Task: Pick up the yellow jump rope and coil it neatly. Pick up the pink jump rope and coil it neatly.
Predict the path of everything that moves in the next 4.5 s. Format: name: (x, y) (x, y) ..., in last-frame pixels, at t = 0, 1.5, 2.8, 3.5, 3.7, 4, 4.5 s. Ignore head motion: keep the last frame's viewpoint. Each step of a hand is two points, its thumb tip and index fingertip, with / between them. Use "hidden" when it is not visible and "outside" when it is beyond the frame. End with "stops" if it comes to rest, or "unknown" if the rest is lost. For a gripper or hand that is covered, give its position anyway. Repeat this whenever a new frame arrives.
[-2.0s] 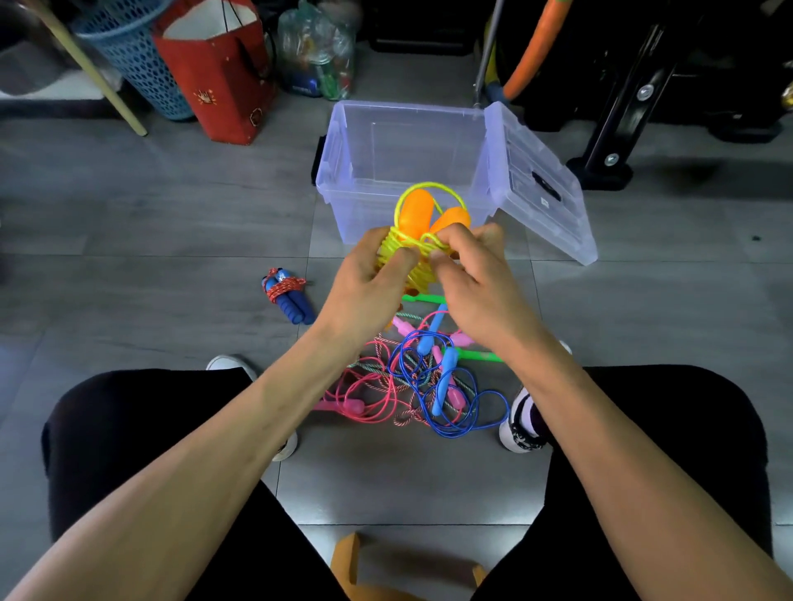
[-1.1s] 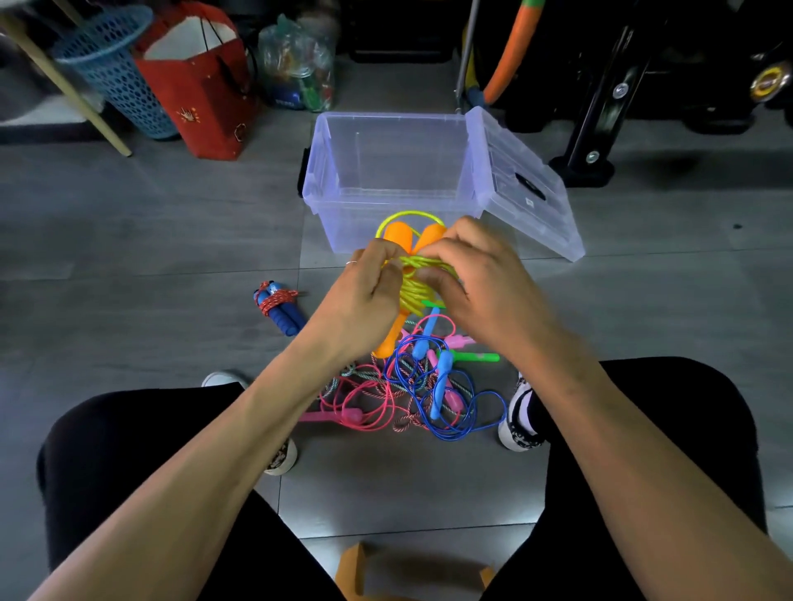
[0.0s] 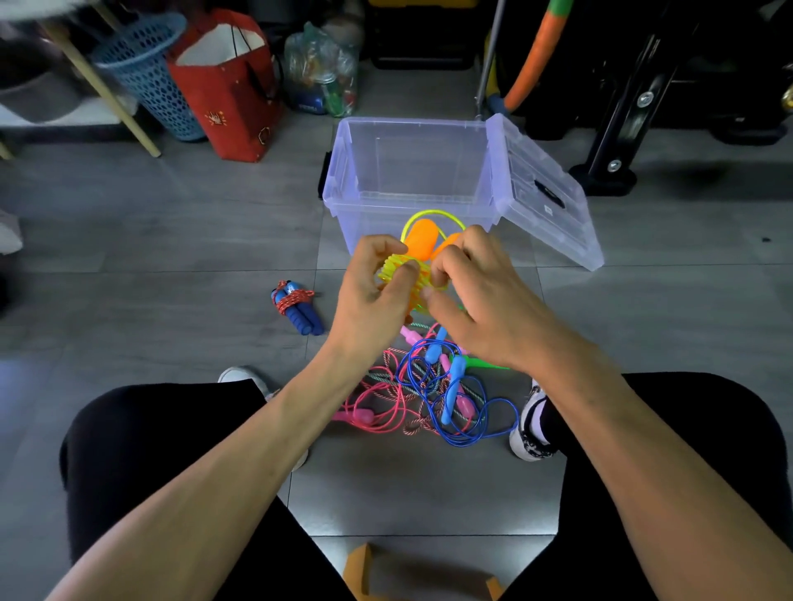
yellow jump rope with orange handles: (415, 266) (376, 243) (296, 314) (257, 323) stops
left hand: (406, 267)/(406, 256) (380, 229)/(385, 236) (298, 349)/(295, 330) (278, 334)/(273, 338) (273, 341)/(265, 345) (297, 352)/(299, 346) (361, 407)/(362, 397)
right hand: (428, 287)/(441, 286) (441, 261)/(435, 262) (297, 275)/(318, 283) (314, 325)/(321, 322) (317, 324)/(319, 319) (363, 344)/(357, 336) (454, 415)/(450, 409)

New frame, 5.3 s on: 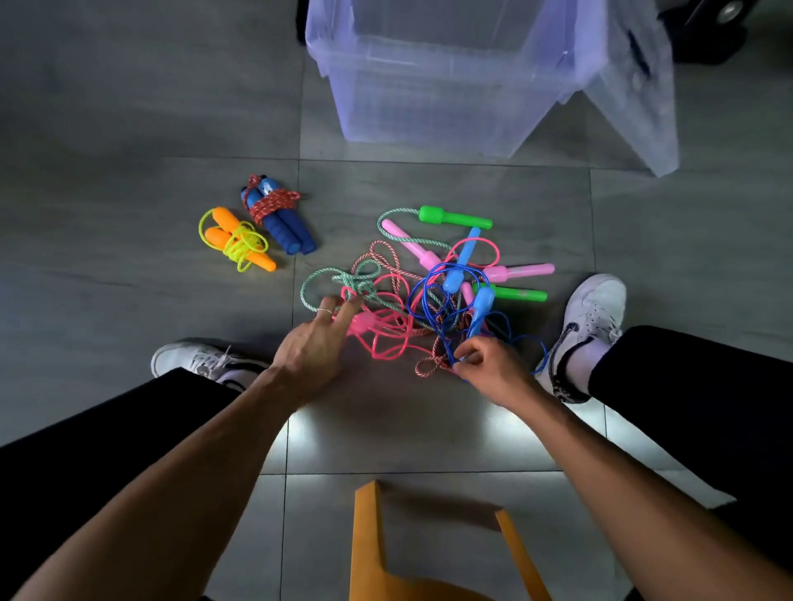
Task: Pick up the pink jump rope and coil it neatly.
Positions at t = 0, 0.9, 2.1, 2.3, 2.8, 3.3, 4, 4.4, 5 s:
pink jump rope: (375, 325) (466, 231) (435, 241) (430, 241) (368, 225) (345, 231) (333, 196) (378, 240) (373, 201)
left hand: (333, 344)/(360, 298) (423, 305)/(446, 226) (523, 259)/(512, 231) (488, 264)/(508, 234) (416, 219)/(428, 224) (373, 220)/(374, 214) (374, 152)/(365, 147) (462, 210)/(443, 205) (414, 199)/(380, 169)
right hand: (454, 366)/(455, 360) (545, 227)/(540, 271) (552, 213)/(565, 250) (532, 230)/(546, 264) (534, 243)/(547, 232) (572, 225)/(557, 248) (525, 210)/(512, 249) (474, 271)/(481, 324) (543, 255)/(544, 285)

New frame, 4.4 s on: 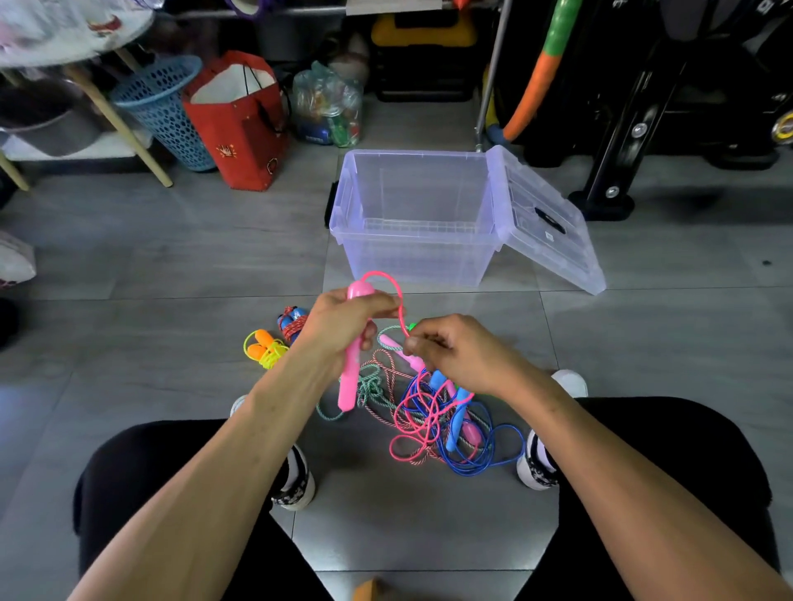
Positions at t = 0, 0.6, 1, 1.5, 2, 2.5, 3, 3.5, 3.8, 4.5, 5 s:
pink jump rope: (359, 328) (359, 308) (403, 335) (407, 342) (374, 330) (345, 353) (393, 334) (368, 330) (391, 342) (404, 340) (411, 344)
left hand: (397, 305)/(388, 304) (375, 303)/(357, 289) (430, 344)/(416, 340) (419, 349)/(425, 339) (377, 345)/(381, 327) (360, 301)/(357, 308) (421, 328)/(413, 340) (380, 339)/(377, 304) (413, 319)/(395, 330) (415, 335)/(411, 343) (430, 335)/(423, 341)
right hand: (405, 336)/(403, 358) (448, 329)/(455, 348) (435, 342)/(439, 358) (427, 334)/(435, 348) (452, 323)/(461, 342) (458, 319)/(471, 340) (431, 328)/(434, 342) (452, 323)/(458, 341) (437, 328)/(447, 346) (435, 330)/(446, 347) (429, 330)/(443, 347)

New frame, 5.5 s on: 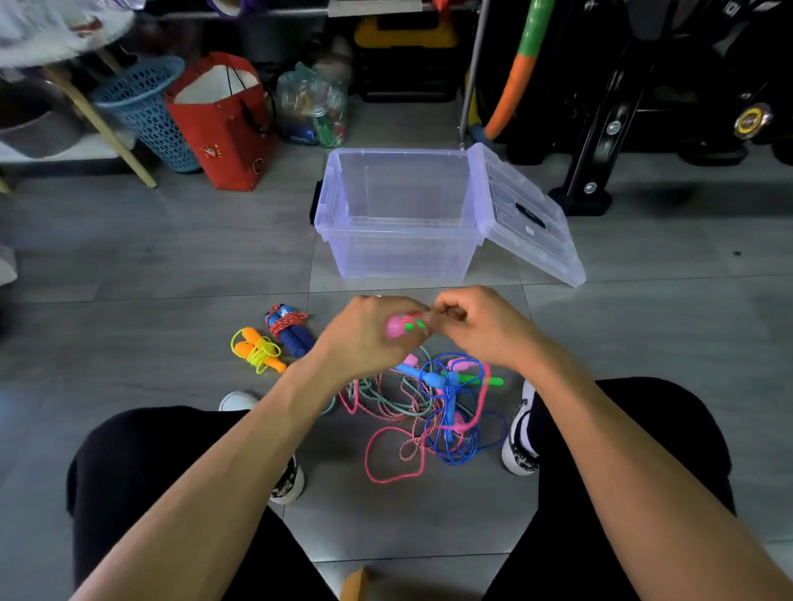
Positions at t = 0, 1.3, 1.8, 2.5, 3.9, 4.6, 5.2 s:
pink jump rope: (398, 331) (386, 325) (359, 339) (361, 337) (377, 327) (361, 334) (375, 330)
left hand: (422, 330)/(426, 316) (400, 320)/(406, 306) (344, 313)/(348, 300) (353, 315)/(358, 291) (370, 264)/(366, 274) (327, 266)/(330, 270) (325, 255)/(332, 267)
right hand: (421, 316)/(436, 333) (421, 313)/(429, 327) (431, 308)/(443, 323) (428, 300)/(430, 311) (437, 296)/(442, 311) (440, 305)/(447, 321) (444, 325)/(451, 335)

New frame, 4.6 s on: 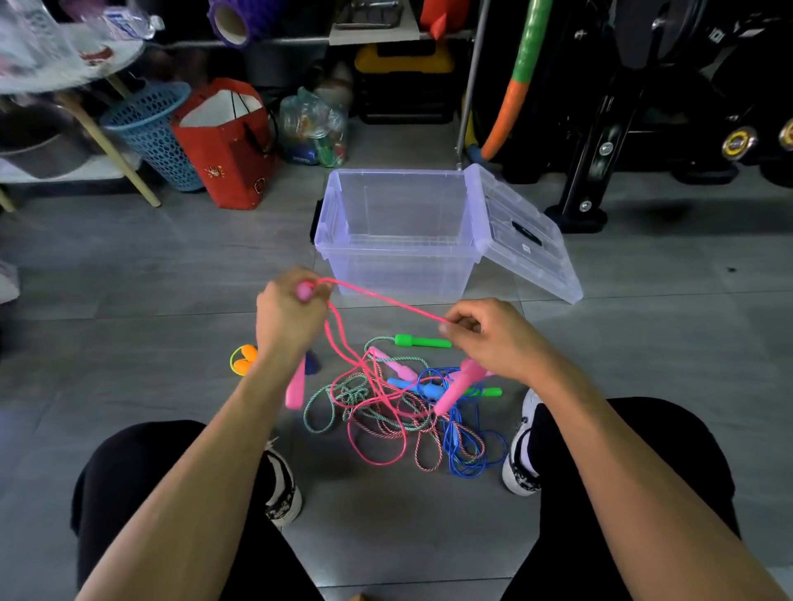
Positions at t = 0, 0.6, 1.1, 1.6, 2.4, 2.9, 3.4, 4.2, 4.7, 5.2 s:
pink jump rope: (359, 353) (373, 349) (385, 366) (422, 333) (418, 334) (413, 325) (417, 329) (402, 318) (384, 326) (397, 323)
left hand: (326, 286)/(329, 290) (324, 275)/(331, 288) (362, 335)/(357, 306) (427, 339)/(430, 315) (427, 360)/(395, 355) (403, 321)/(392, 340) (396, 358)/(377, 330) (366, 333)/(359, 327) (344, 338)/(337, 328) (407, 368)/(382, 362)
right hand: (437, 324)/(444, 340) (442, 343)/(448, 353) (448, 312)/(444, 338) (446, 300)/(438, 311) (434, 285)/(453, 321) (456, 304)/(460, 304) (443, 282)/(436, 308) (453, 285)/(450, 320) (441, 324)/(466, 351) (439, 290)/(437, 328)

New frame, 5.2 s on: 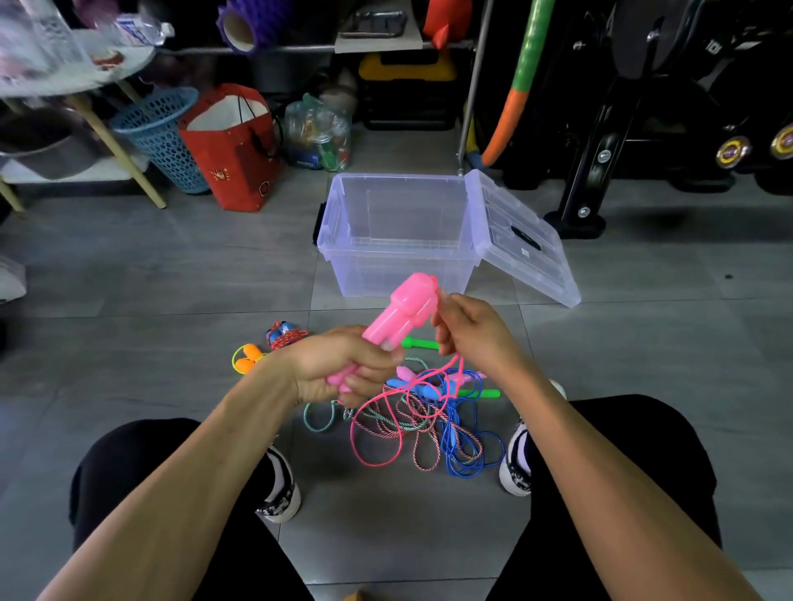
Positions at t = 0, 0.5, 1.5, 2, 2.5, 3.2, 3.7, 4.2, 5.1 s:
pink jump rope: (396, 320) (366, 290) (402, 330) (383, 295) (384, 307) (399, 352) (428, 381) (416, 308) (395, 291)
left hand: (406, 363)/(381, 357) (383, 318)/(369, 322) (363, 345)/(364, 322) (377, 334)/(364, 341) (404, 335)/(399, 336) (367, 361)/(365, 346) (393, 368)/(412, 354) (412, 341)/(370, 344) (385, 340)/(375, 345)
right hand: (437, 289)/(435, 325) (425, 324)/(426, 344) (456, 375)/(486, 355) (441, 291)/(413, 323) (437, 304)/(434, 321) (414, 354)/(413, 356) (424, 350)/(428, 350) (437, 331)/(438, 340) (446, 321)/(432, 330)

